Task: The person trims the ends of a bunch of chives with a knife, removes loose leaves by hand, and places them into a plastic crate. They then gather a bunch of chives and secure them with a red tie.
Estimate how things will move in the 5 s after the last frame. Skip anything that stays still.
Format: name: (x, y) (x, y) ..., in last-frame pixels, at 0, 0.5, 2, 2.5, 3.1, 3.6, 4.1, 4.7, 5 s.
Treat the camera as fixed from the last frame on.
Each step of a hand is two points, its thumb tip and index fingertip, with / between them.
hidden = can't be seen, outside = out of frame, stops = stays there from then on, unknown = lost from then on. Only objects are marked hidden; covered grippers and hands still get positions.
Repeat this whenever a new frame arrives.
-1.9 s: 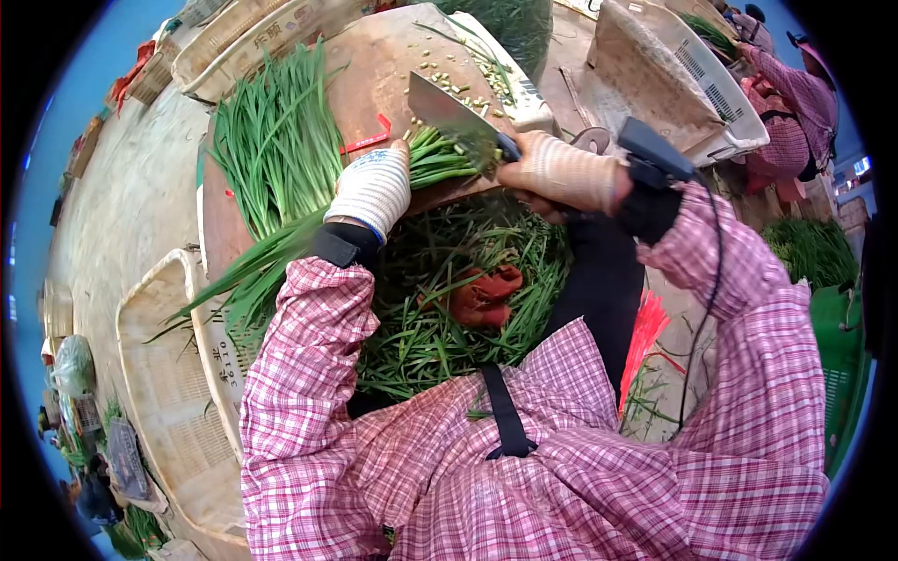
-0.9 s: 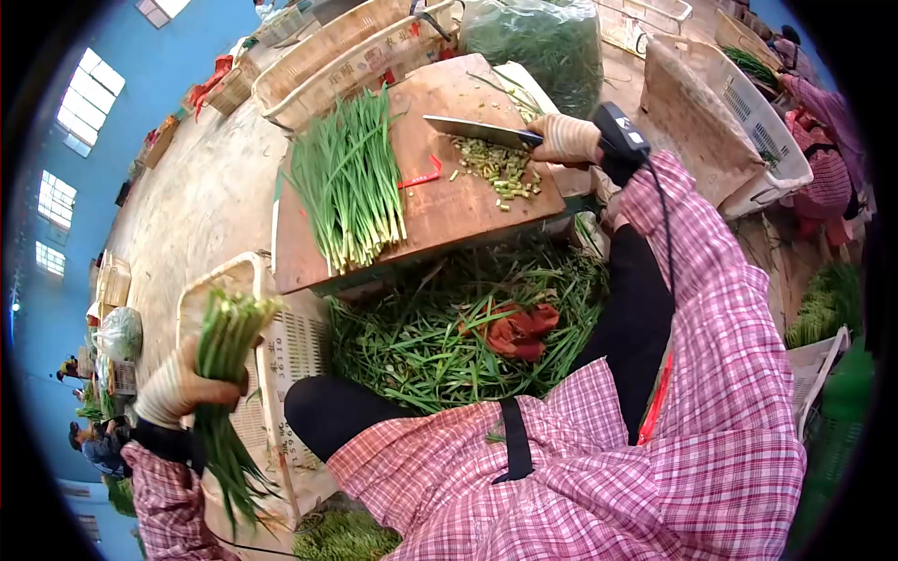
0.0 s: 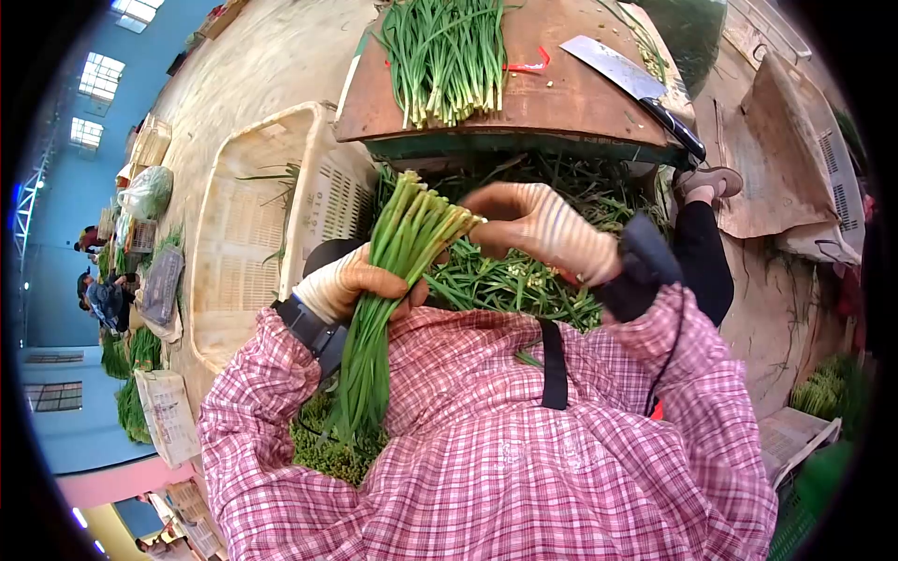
bunch of trimmed chives: (382, 288) (419, 296) (402, 298) (396, 296) (399, 300) (405, 295) (419, 292) stops
left hand: (407, 284)/(439, 255) (432, 263)/(459, 254) (422, 316)/(426, 289) (412, 313)/(423, 312) (417, 314)/(427, 299) (424, 314)/(433, 296) (433, 308)/(443, 302) (440, 311)/(447, 299) (437, 307)/(446, 311)
right hand: (475, 236)/(465, 221) (449, 194)/(438, 189) (536, 198)/(541, 192) (473, 227)/(482, 190) (498, 244)/(500, 228) (537, 191)/(537, 182) (519, 228)/(516, 218) (501, 231)/(493, 232) (502, 231)/(491, 231)

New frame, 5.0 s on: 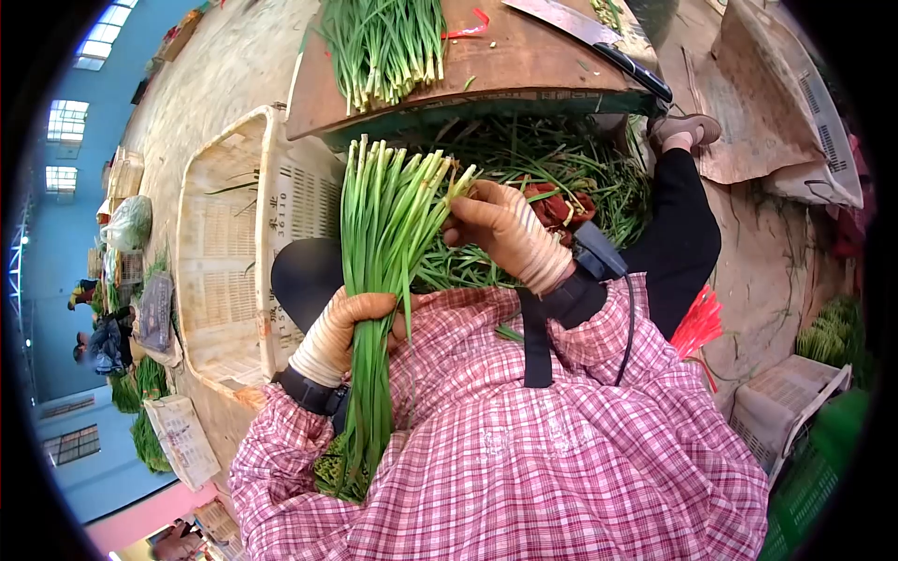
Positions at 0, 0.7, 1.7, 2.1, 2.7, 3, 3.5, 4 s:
bunch of trimmed chives: (373, 285) (373, 278) (362, 288) (390, 299) (369, 302) (371, 307) (414, 303) (416, 312)
red cloth: (558, 206) (558, 206) hidden hidden (541, 212) (552, 198) (466, 188) (463, 182)
left hand: (392, 294)/(406, 297) (396, 287)/(410, 282) (391, 323)/(394, 300) (410, 344)/(416, 303) (385, 327)/(393, 299) (389, 328)/(398, 301) (439, 330)/(441, 309) (435, 344)/(443, 323)
right hand: (453, 203)/(445, 206) (449, 203)/(441, 201) (414, 168)/(412, 125) (447, 151)/(431, 135) (552, 216)/(572, 197) (579, 188)/(591, 178) (480, 210)/(472, 189) (491, 214)/(464, 192)

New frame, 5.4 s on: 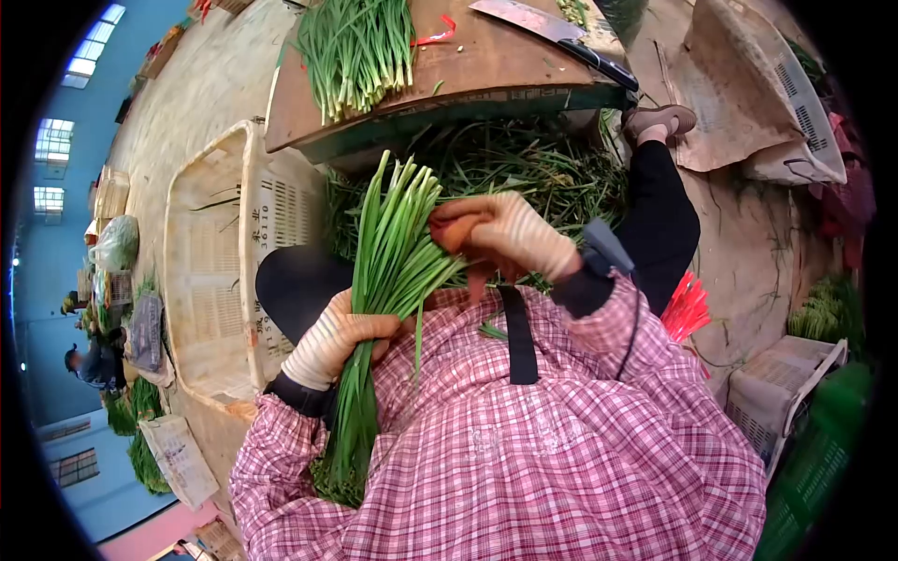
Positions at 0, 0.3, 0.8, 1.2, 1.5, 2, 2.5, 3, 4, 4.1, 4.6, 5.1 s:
bunch of trimmed chives: (376, 302) (376, 304) (378, 305) (386, 307) (389, 315) (327, 282) (327, 271) (333, 269) (349, 215) (351, 212) (368, 180) (358, 218)
red cloth: (460, 236) (461, 226) (475, 186) (457, 165) (440, 194) (520, 131) (485, 142) (488, 177) (531, 216) stops
left hand: (397, 322)/(403, 309) (400, 320)/(405, 304) (396, 324)/(398, 318) (401, 327)/(406, 317) (407, 340)/(413, 327) (324, 326)/(330, 267) (300, 274)/(326, 238) (320, 276)/(343, 243) (337, 212)/(375, 176) (340, 200)/(386, 163) (382, 192)/(431, 150) (458, 289)/(488, 243)
right hand: (463, 240)/(442, 222) (480, 206)/(460, 198) (479, 194)/(458, 178) (464, 173)/(451, 154) (439, 199)/(415, 179) (508, 110)/(483, 108) (489, 123)/(464, 122) (488, 183)/(475, 152) (427, 157)/(402, 145) (459, 187)/(415, 172) (470, 266)/(457, 231) (468, 280)/(458, 258)

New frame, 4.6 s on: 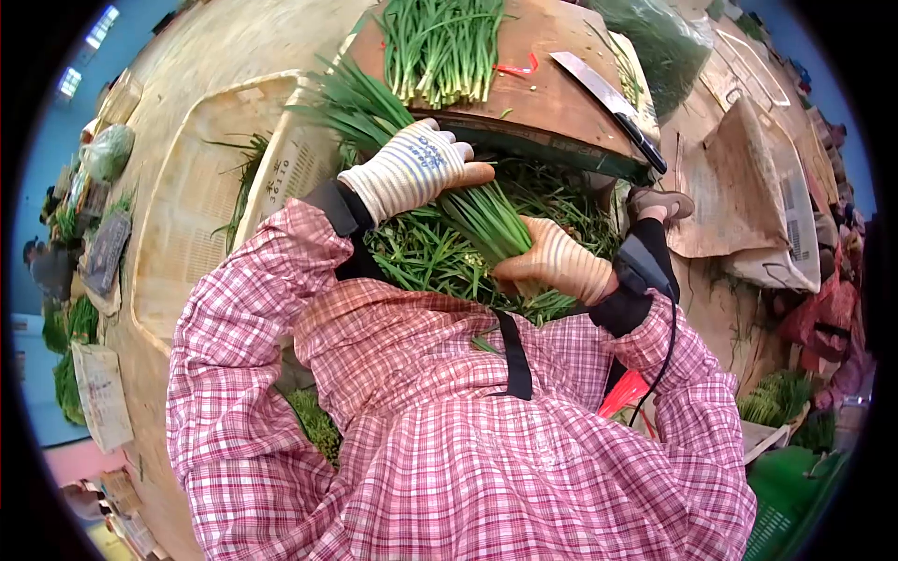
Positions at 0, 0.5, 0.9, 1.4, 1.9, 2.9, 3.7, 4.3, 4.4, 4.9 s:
bunch of trimmed chives: (435, 168) (421, 197) (432, 149) outside (450, 4) (458, 15) (475, 14) stops
left hand: (433, 185)/(495, 164) (503, 288)/(522, 259) (492, 171)/(496, 151) outside (501, 50)/(452, 8) (496, 64)/(458, 12) (477, 25)/outside (490, 49)/(495, 42) (485, 59)/(491, 48) (485, 43)/(492, 42)
right hand: (499, 275)/(491, 243) (506, 285)/(497, 264) (477, 252)/(476, 245) outside (449, 72)/(444, 63) outside (456, 103)/(449, 101) (500, 47)/(505, 53) (505, 45)/(502, 47) (465, 73)/(474, 75)

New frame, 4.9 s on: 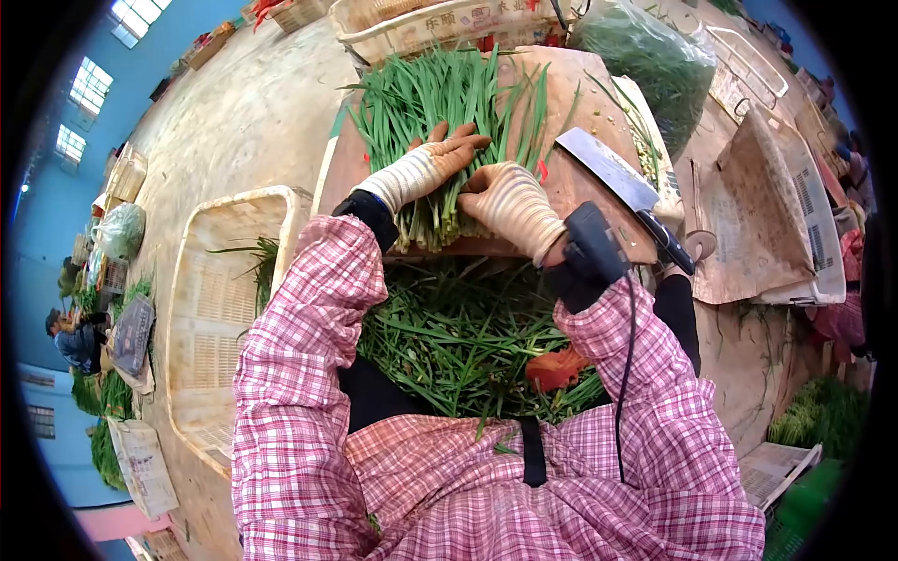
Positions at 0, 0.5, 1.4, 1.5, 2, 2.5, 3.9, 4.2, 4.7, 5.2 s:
white plastic crate: (224, 302) (224, 302) (224, 302) (224, 302) (228, 343) (226, 344) (231, 346) (234, 346) stops
bunch of untrimmed chives: hidden hidden hidden hidden hidden hidden (279, 337) (265, 335) (253, 309) (255, 305)
left hand: (479, 155)/(487, 140) (475, 158)/(487, 143) (200, 325)/(205, 324) (220, 342)/(223, 340) (309, 360)/(291, 335) (304, 365)/(274, 354) (277, 378)/(264, 365) (265, 370)/(264, 368) (214, 317)/(234, 317) (252, 348)/(251, 345)
right hand: (462, 198)/(472, 193) (529, 215)/(538, 214) (268, 285)/(266, 279) (241, 282)/(238, 274) (257, 280)/(256, 277) (255, 282)/(254, 279) (256, 281)/(254, 278) (257, 283)/(256, 278) (260, 310)/(242, 298) (256, 310)/(246, 299)

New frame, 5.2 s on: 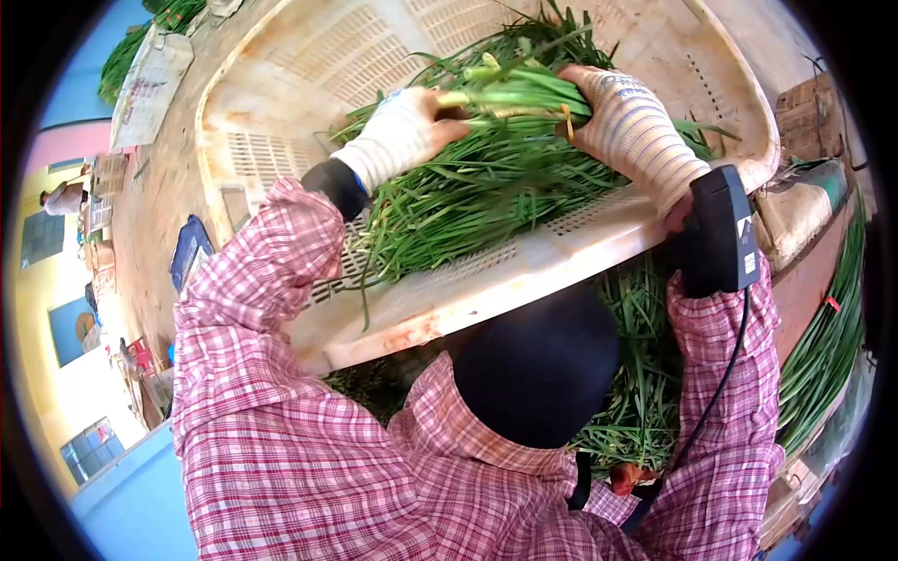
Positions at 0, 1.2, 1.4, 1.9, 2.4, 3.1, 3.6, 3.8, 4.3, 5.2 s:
bunch of untrimmed chives: (554, 101) (557, 88) (561, 87) (565, 80) (557, 83) (539, 129) (521, 121) (516, 101) (555, 71) outside
handful of loose chives: hidden (452, 101) (455, 132) (452, 128) (462, 225) (459, 190) (456, 158) hidden hidden hidden
left hand: (463, 127)/(459, 115) (410, 109)/(403, 90) (407, 163)/(398, 142) (404, 173)/(402, 159) (407, 275)/(391, 253) (441, 224)/(438, 228) (412, 189)/(426, 156) (342, 142)/(345, 157) (550, 149)/(548, 61) unknown
right hand: (561, 120)/(557, 81) (573, 120)/(568, 72) (575, 117)/(571, 68) (578, 114)/(576, 63) (576, 114)/(573, 68) (531, 145)/(514, 97) (537, 160)/(531, 123) (533, 138)/(538, 103) (539, 124)/(539, 77) (638, 53)/(698, 22)

